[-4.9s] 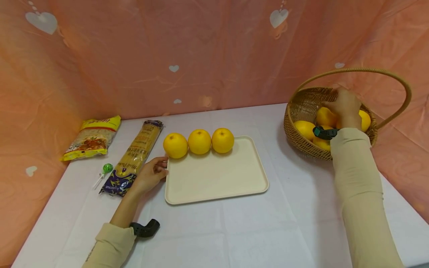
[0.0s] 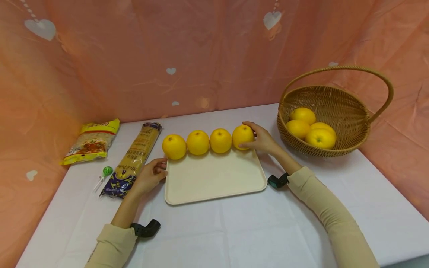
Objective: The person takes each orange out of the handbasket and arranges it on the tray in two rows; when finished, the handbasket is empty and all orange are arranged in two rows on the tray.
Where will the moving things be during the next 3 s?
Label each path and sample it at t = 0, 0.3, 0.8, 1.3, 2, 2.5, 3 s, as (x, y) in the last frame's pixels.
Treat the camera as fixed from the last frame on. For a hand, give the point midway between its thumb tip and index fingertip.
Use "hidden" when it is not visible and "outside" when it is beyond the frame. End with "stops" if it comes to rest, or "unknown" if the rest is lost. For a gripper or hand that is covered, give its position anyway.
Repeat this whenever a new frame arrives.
right hand: (239, 134) (240, 134) (242, 131) (262, 111) (296, 99) (304, 90) (305, 91)

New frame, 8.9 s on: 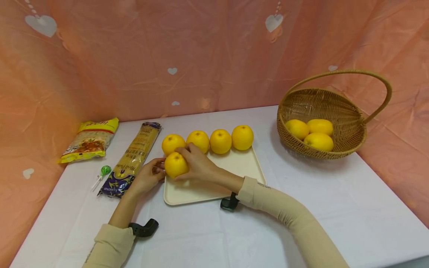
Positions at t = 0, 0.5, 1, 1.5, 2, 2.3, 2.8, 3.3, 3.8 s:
right hand: (173, 166) (172, 166) (177, 163) (197, 146) (241, 134) (267, 126) (302, 110) (305, 105) unknown

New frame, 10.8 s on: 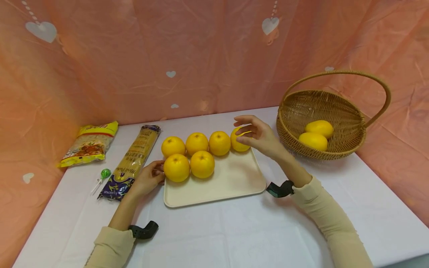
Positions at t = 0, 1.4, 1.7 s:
right hand: (234, 129) (308, 92) unknown

